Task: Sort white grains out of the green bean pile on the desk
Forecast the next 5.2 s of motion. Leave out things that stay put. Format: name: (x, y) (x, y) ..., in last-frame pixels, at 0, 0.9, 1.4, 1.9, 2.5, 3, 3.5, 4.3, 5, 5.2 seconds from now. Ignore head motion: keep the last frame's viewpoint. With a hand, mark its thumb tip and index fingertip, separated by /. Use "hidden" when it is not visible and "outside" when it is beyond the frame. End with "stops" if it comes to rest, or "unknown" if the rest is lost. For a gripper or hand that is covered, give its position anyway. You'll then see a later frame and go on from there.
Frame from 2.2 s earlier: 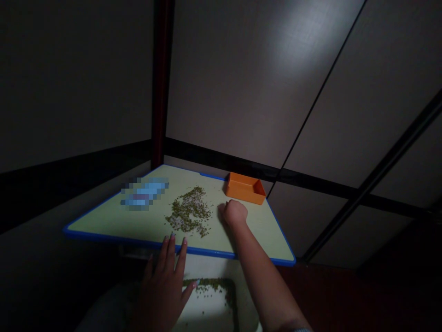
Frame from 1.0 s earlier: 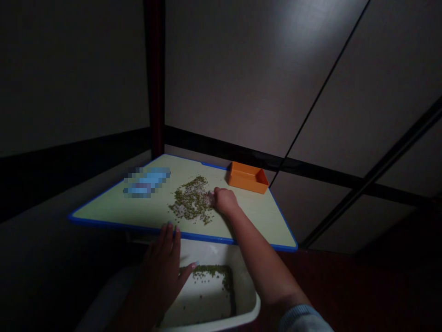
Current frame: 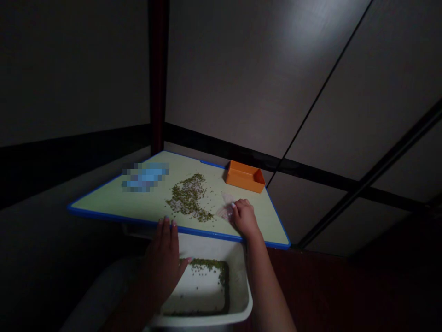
clear pink plastic scraper: (225, 211) (218, 218) (217, 221) (223, 212) (223, 213) (225, 211) (225, 209) (216, 205) (220, 213) (223, 212)
right hand: (232, 205)/(231, 211) (223, 211)/(224, 216) (221, 213)/(223, 223) (230, 206)/(229, 215) (229, 206)/(228, 216) (233, 205)/(232, 213) (232, 205)/(232, 211) (221, 200)/(222, 203) (225, 206)/(224, 212) (228, 205)/(227, 211)

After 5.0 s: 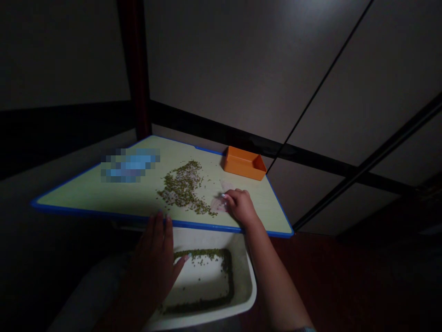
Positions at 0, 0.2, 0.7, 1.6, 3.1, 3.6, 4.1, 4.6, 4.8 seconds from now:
right hand: (224, 196)/(223, 201) (228, 195)/(226, 201) (228, 198)/(227, 204) (226, 200)/(227, 208) (226, 200)/(226, 208) (228, 198)/(227, 207) (225, 199)/(225, 206) (233, 194)/(232, 201) (231, 195)/(229, 203)

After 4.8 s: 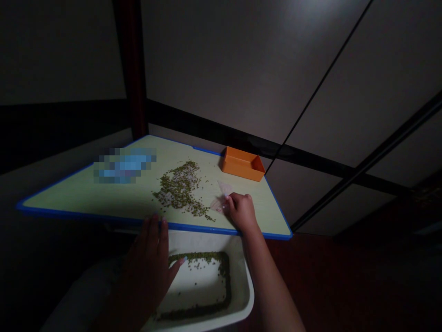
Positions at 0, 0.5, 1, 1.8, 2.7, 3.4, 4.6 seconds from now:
clear pink plastic scraper: (220, 203) (227, 198) (237, 196) (230, 195) (215, 253) (210, 257) (210, 258)
left hand: (181, 253)/(166, 223) (182, 254)/(167, 222) (181, 255)/(167, 223) (183, 256)/(175, 224) (189, 260)/(195, 226) (188, 258)/(192, 229) (160, 177)/(180, 177)
right hand: (228, 197)/(227, 205) (237, 192)/(236, 200) (248, 188)/(244, 199) (241, 189)/(237, 200) (226, 238)/(222, 252) (224, 243)/(218, 258) (223, 245)/(216, 257)

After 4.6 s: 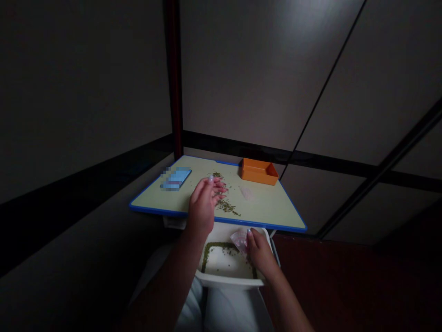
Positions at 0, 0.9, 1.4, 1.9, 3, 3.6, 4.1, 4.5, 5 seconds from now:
clear pink plastic scraper: (240, 240) (243, 236) (251, 235) (260, 235) (250, 237) (231, 240) (235, 243) (237, 234) (241, 198)
white plastic tub: (229, 255) (229, 255) (229, 255) (232, 256) (224, 257) (212, 253) (215, 251) stops
left hand: (211, 180)/(218, 181) (217, 214)/(211, 207) unknown
right hand: (248, 230)/(244, 241) (252, 228)/(247, 237) (261, 226)/(256, 236) (270, 229)/(263, 239) (257, 226)/(254, 241) (241, 227)/(236, 238) (244, 230)/(239, 239) (249, 226)/(245, 235) (247, 194)/(245, 198)

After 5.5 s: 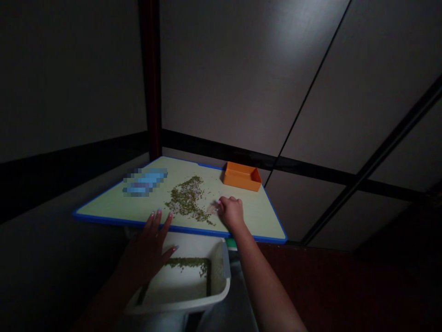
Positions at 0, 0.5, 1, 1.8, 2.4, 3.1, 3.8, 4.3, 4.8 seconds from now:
clear pink plastic scraper: (214, 207) (216, 211) (217, 212) (218, 213) (222, 211) (224, 209) (226, 199) (217, 211) (217, 215)
left hand: (172, 244)/(171, 217) (171, 241)/(168, 217) (169, 243)/(163, 218) stops
right hand: (219, 203)/(219, 206) (222, 206)/(221, 210) (223, 207)/(222, 212) (224, 208)/(222, 213) (229, 207)/(228, 212) (228, 205)/(230, 210) (231, 203)/(229, 201) (225, 208)/(221, 207) (223, 212)/(219, 212)

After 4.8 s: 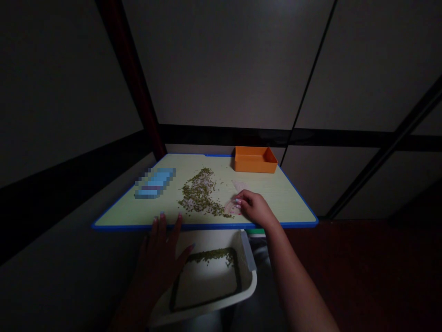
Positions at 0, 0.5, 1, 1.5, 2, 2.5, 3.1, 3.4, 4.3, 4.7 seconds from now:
clear pink plastic scraper: (233, 206) (229, 211) (229, 214) (231, 208) (229, 214) (229, 213) (225, 214) (226, 210) (232, 201) (232, 203)
right hand: (239, 201)/(235, 202) (234, 206)/(233, 207) (233, 207)/(232, 209) (238, 201)/(234, 202) (232, 208)/(230, 209) (232, 207)/(230, 207) (230, 209)/(227, 207) (229, 207)/(226, 205) (240, 197)/(237, 196) (239, 197)/(235, 198)

